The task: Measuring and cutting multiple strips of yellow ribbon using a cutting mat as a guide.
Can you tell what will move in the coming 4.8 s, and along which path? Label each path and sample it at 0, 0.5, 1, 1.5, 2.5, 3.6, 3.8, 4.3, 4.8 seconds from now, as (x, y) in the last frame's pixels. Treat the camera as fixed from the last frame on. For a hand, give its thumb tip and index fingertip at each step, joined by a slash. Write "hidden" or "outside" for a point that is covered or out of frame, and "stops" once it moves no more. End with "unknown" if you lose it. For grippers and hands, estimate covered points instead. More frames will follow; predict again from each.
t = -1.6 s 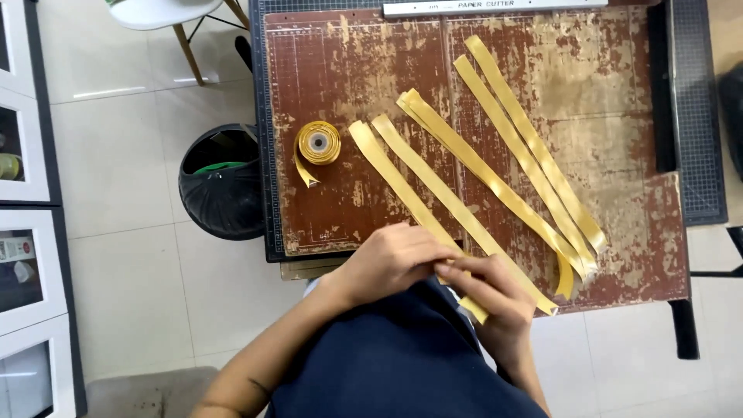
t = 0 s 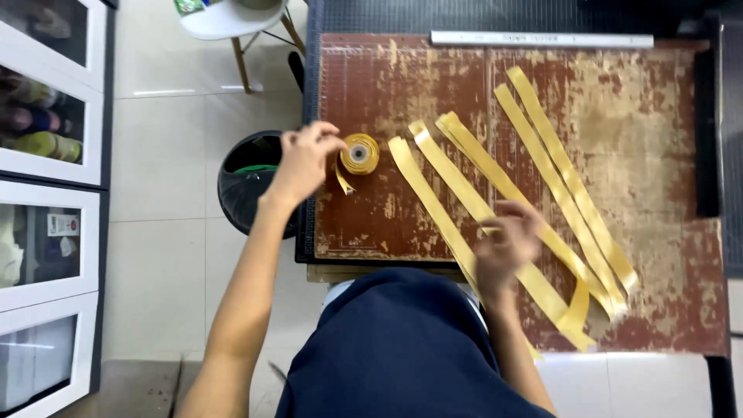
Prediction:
yellow ribbon roll: (359, 153) (362, 155) (358, 153) (349, 158) (339, 158) (345, 161) (346, 156) (356, 130) (354, 131)
left hand: (321, 155)/(344, 151) (339, 172)/(359, 159) (329, 167)/(356, 154) (337, 182)/(349, 158) (321, 192)/(353, 183) (318, 189)/(355, 179) (321, 183)/(357, 165) (322, 176)/(352, 142) (351, 162)/(334, 149)
right hand: (497, 226)/(479, 219) (345, 189)/(357, 188) unknown

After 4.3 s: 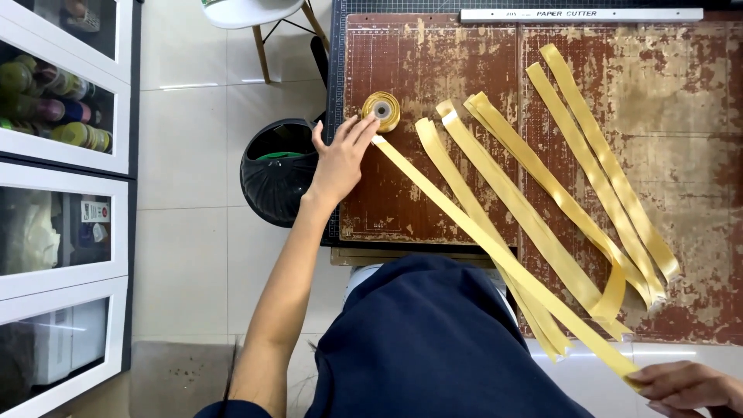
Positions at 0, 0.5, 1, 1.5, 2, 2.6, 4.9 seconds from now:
left hand: (347, 158)/(377, 123) (376, 143)/(359, 130) (357, 156)/(357, 134) (357, 138)/(352, 131) (365, 143)/(358, 130) (363, 138)/(362, 133) (412, 2)/(422, 5)

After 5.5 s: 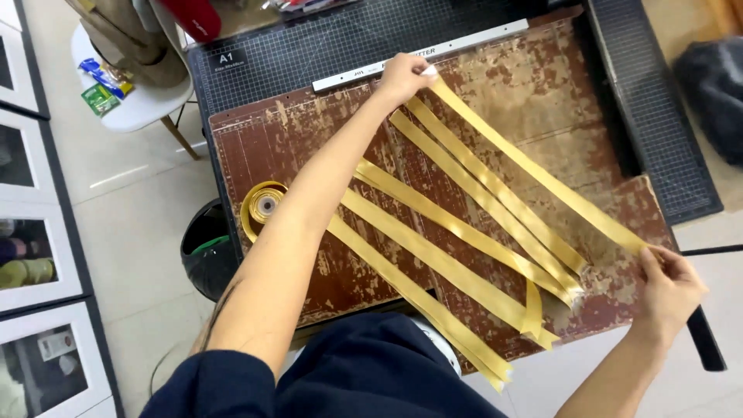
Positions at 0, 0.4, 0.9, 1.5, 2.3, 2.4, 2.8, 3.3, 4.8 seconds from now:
doubled yellow ribbon strip: (406, 290) (406, 290) (406, 290) (390, 274) (387, 283) stops
yellow ribbon strip: hidden hidden hidden (317, 177) (296, 199) stops
yellow ribbon strip: (435, 261) (435, 261) (435, 261) (413, 243) (408, 265) stops
doubled yellow ribbon strip: (464, 231) (464, 231) (464, 231) (464, 231) (464, 231) (464, 231) (444, 215) (416, 234) (413, 235)
yellow ribbon strip: (482, 200) (482, 200) (482, 200) (482, 200) (482, 200) (482, 200) (482, 200) (482, 200) (439, 188)
yellow ribbon strip: (493, 185) (493, 185) (493, 185) (493, 185) (493, 185) (493, 185) (493, 185) (493, 185) (448, 171)
yellow ribbon strip: (534, 170) (525, 160) (522, 152) stops
left hand: (437, 79)/(436, 78) (432, 75)/(432, 64) (329, 122)/(339, 110) (356, 263)/(370, 249) (360, 261)/(367, 242) (362, 260)/(369, 241) (402, 218)/(406, 191) (359, 235)/(366, 205) (421, 188)/(432, 170)
right hand: (643, 248)/(647, 247) (625, 240)/(638, 236) (490, 233)/(494, 211) (419, 266)/(417, 243) (435, 300)/(430, 281) (440, 298)/(434, 280) (456, 246)/(453, 227) (528, 303)/(517, 294) (516, 254)/(536, 241)

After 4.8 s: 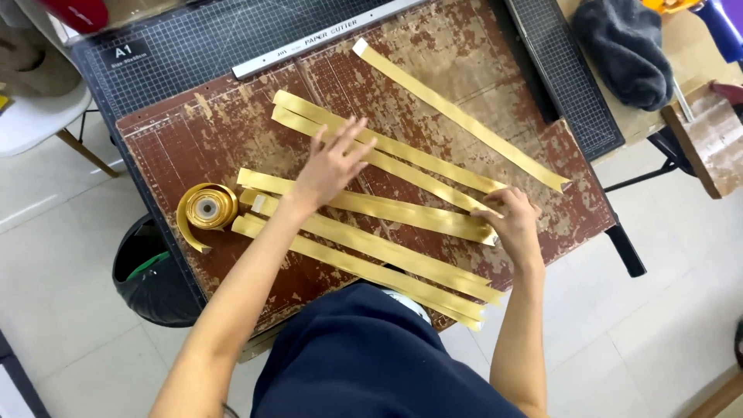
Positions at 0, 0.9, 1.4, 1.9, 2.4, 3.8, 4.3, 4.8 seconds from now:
yellow ribbon roll: (209, 208) (209, 208) (209, 208) (209, 208) (209, 208) (192, 195) (196, 195) (193, 201)
yellow ribbon strip: (389, 165) (391, 164) (386, 185) (394, 203) stops
yellow ribbon strip: (395, 147) (395, 149) (386, 168) stops
yellow ribbon strip: (461, 117) (461, 117) (461, 117) (461, 118) (422, 154) (449, 153) stops
left hand: (371, 168)/(379, 148) (377, 171)/(385, 145) (327, 173)/(329, 158) (293, 168)/(303, 157) (164, 245)/(149, 227) outside/(138, 404) outside (192, 244)/(147, 230)
right hand: (470, 216)/(485, 200) (480, 191)/(491, 169) (483, 217)/(485, 206) (460, 152)/(471, 129) (405, 176)/(410, 155) (211, 193)/(201, 203) (202, 204)/(198, 190) (192, 216)/(176, 205)

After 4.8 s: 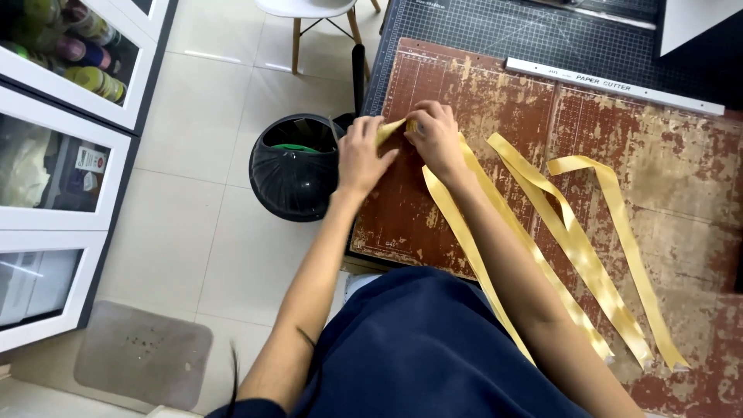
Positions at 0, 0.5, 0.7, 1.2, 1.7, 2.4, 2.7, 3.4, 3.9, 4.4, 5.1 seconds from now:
yellow ribbon roll: (413, 127) (419, 122) (430, 120) hidden hidden (429, 126) (434, 137) stops
yellow ribbon strip: (627, 238) (627, 238) (627, 238) (627, 238) (627, 238) (627, 238) (627, 238) (627, 238) (627, 238) (608, 216) (659, 250)
yellow ribbon strip: hidden hidden hidden hidden hidden (332, 144) (338, 153) (656, 241) (664, 287) (614, 243) (663, 251)
left hand: (394, 154)/(382, 121) (372, 131)/(374, 127) (373, 132)/(378, 133) (407, 135)/(396, 126) (375, 127)/(375, 129) (311, 139)/(313, 141) (325, 134)/(331, 139) (611, 127)/(618, 139) (583, 160)/(581, 177) (569, 149)/(563, 151) (573, 146)/(565, 151)
right hand: (406, 136)/(408, 120) (410, 141)/(399, 116) (396, 137)/(394, 131) (398, 132)/(397, 131) (392, 133)/(394, 129) (391, 132)/(393, 130) (374, 125)/(371, 97) (697, 369)/(698, 377) outside (669, 335)/(677, 346) outside

